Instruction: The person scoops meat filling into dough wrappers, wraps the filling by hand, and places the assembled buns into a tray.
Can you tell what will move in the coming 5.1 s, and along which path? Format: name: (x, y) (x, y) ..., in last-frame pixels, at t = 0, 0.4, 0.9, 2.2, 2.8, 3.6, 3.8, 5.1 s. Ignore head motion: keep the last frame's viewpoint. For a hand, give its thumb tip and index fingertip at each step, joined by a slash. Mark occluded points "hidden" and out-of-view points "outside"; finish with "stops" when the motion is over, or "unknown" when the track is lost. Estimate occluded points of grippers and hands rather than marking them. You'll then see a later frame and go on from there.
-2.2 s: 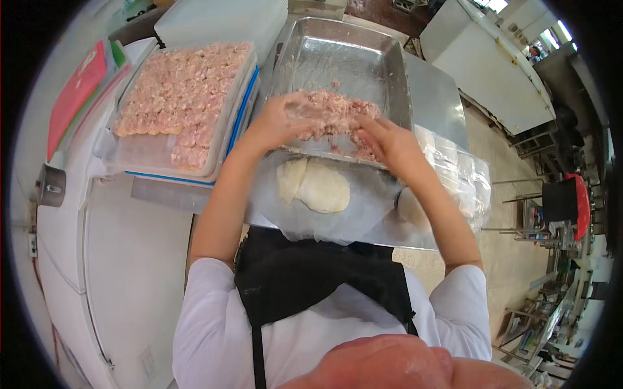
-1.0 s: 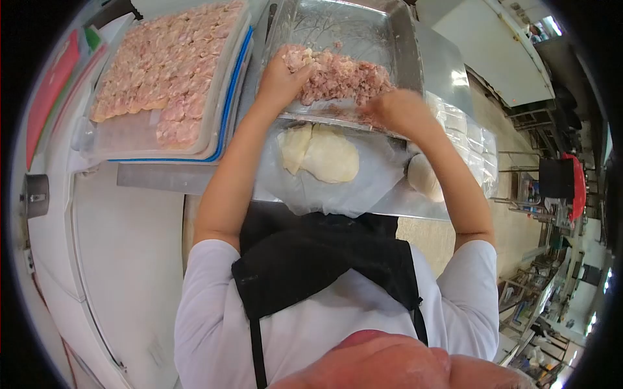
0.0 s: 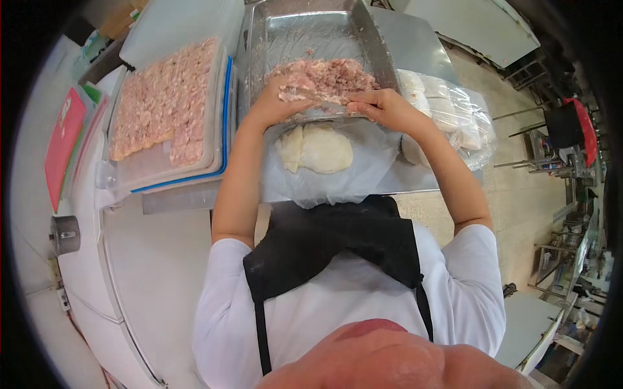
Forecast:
wooden filling spatula: (321, 97) (351, 78) (337, 95) (378, 83) (427, 87) (360, 67) (382, 53) (387, 88)
dumpling wrapper with meat filling: (291, 92) (301, 78) (301, 91) (342, 78) (340, 89) (304, 73) (296, 68) (156, 149)
left hand: (313, 102)/(309, 87) (314, 85)/(307, 67) (309, 102)/(309, 83) (358, 87)/(335, 62) (359, 108)/(341, 74) (328, 87)/(315, 67) (324, 77)/(317, 50) (161, 156)/(137, 130)
right hand: (358, 107)/(351, 98) (374, 91)/(371, 85) (377, 106)/(370, 97) (391, 90)/(384, 84) (447, 103)/(433, 90) (409, 80)/(400, 66) (432, 73)/(419, 58) (418, 109)/(406, 100)

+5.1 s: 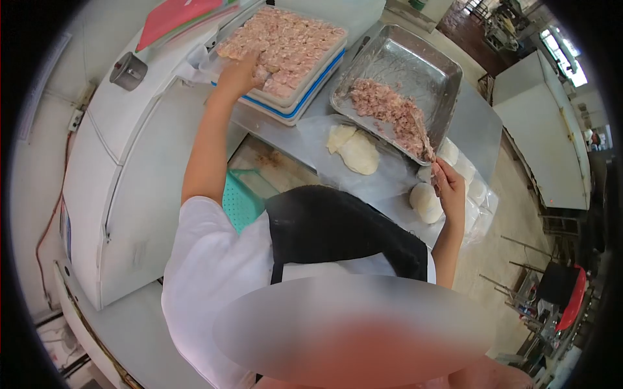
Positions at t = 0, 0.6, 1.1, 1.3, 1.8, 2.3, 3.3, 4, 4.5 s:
wooden filling spatula: (424, 141) (400, 138) (421, 138) (431, 142) (420, 145) (422, 124) (407, 93) stops
dumpling wrapper with meat filling: hidden hidden hidden (369, 158) (371, 158) (366, 148) (369, 87) (373, 82) (381, 77)
left hand: (260, 78)/(257, 49) (272, 72)/(274, 44) (359, 135)/(370, 119) (372, 165)/(378, 155) (366, 165)/(372, 151) (365, 140)/(366, 137) (359, 70)/(370, 69) (358, 54)/(382, 66) (389, 96)/(402, 78)
right hand: (434, 165)/(432, 156) (405, 160)/(406, 153) (440, 163)/(439, 153) (451, 154)/(454, 156) (432, 150)/(433, 151) (437, 131)/(438, 134) (420, 109)/(417, 108) (425, 126)/(425, 113) (430, 119)/(426, 113)

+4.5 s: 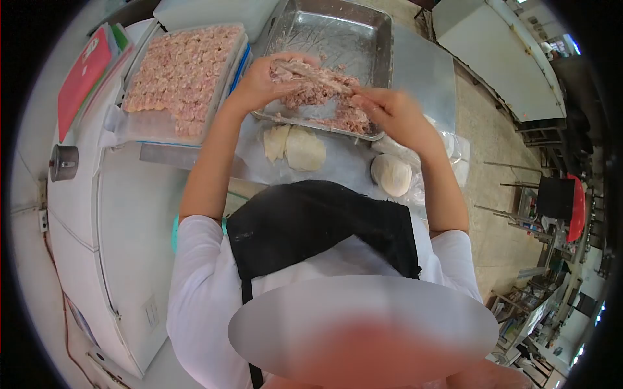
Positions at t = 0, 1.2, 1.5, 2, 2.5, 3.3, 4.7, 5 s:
wooden filling spatula: (317, 78) (340, 87) (329, 87) (362, 63) (347, 83) (337, 148) (368, 164) (337, 134)
dumpling wrapper with meat filling: (284, 72) (295, 81) (289, 79) (280, 79) (295, 97) (290, 153) (172, 113) hidden
left hand: (301, 91)/(310, 61) (303, 91)/(297, 73) (301, 91)/(297, 70) (296, 89)/(289, 79) (312, 108)/(311, 94) (313, 163)/(301, 150) (169, 119)/(171, 92) (182, 137)/(169, 110)
right hand: (357, 102)/(352, 93) (375, 100)/(372, 86) (364, 107)/(358, 94) (393, 89)/(389, 78) (373, 108)/(366, 93) (369, 160)/(366, 148) (380, 205)/(384, 191) (365, 174)/(364, 157)

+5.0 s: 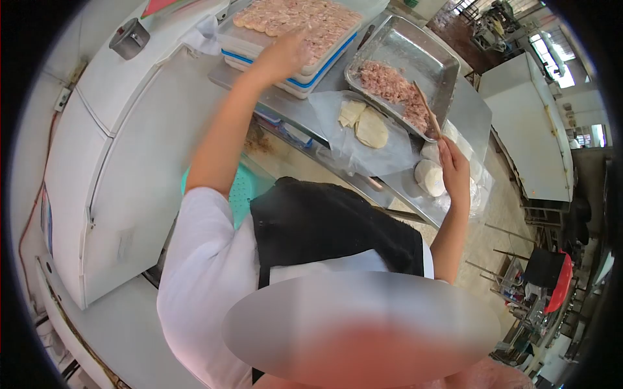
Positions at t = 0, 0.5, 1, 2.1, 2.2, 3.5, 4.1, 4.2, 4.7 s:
wooden filling spatula: (427, 110) (424, 107) (374, 91) (403, 135) (419, 131) (437, 109) (452, 126) (435, 127) (436, 131)
left hand: (309, 52)/(308, 29) (272, 145)/(267, 132) (239, 189)/(236, 181) (299, 166)/(303, 157) (336, 153)/(342, 145) (385, 81)/(388, 74) (387, 76)/(387, 66) (402, 85)/(403, 74) (402, 92)/(399, 76)
right hand: (440, 143)/(439, 135) (436, 116)/(432, 108) (402, 116)/(396, 107) (425, 166)/(424, 153) (438, 161)/(436, 147) (450, 120)/(449, 122) (467, 139)/(466, 141) (443, 138)/(443, 141) (440, 144)/(438, 146)

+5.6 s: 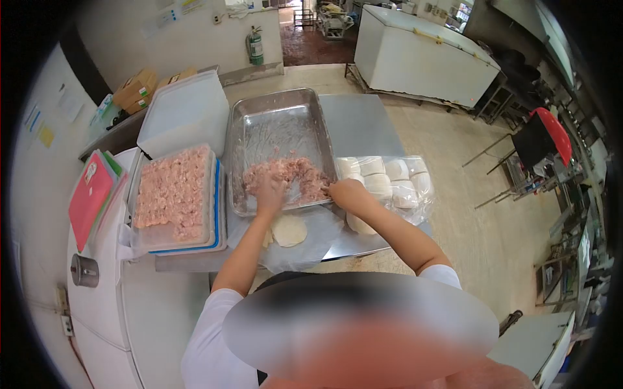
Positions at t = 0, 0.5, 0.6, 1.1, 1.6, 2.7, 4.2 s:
wooden filling spatula: (324, 189) (318, 191) (342, 195) (342, 195) (342, 195) (353, 195) (291, 189)
left hand: (284, 186)/(275, 170) (289, 188)/(282, 175) (289, 188)/(284, 175) (292, 189)/(291, 177) (292, 187)/(288, 177) (282, 183)/(274, 176) (287, 191)/(288, 182)
right hand: (337, 196)/(339, 197) (328, 209)/(325, 198) (323, 212)/(317, 198) (337, 229)/(338, 217) (346, 224)/(347, 220) (367, 206)/(365, 207) (315, 160)/(299, 148)

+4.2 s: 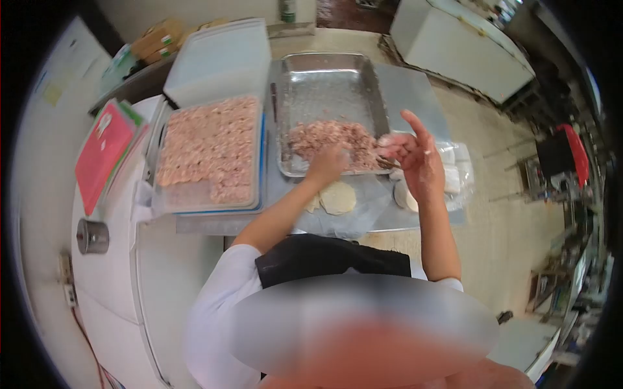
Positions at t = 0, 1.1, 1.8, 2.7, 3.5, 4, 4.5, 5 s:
wooden filling spatula: (386, 161) (400, 161) (388, 166) (344, 164) (342, 165) (342, 149) (336, 163) (347, 156)
left hand: (346, 157)/(347, 148) (339, 150)/(333, 139) (324, 146)/(321, 140) (322, 175)/(313, 168) (327, 201)/(327, 192) (335, 199)/(336, 194) (346, 189)/(348, 185) (346, 184)/(344, 180)
right hand: (426, 140)/(396, 119) (409, 164)/(409, 164) (396, 164)/(397, 164) (360, 166)/(363, 165) (361, 164)/(364, 163) (357, 153)/(363, 153) (348, 165)/(353, 165) (366, 150)/(370, 152)

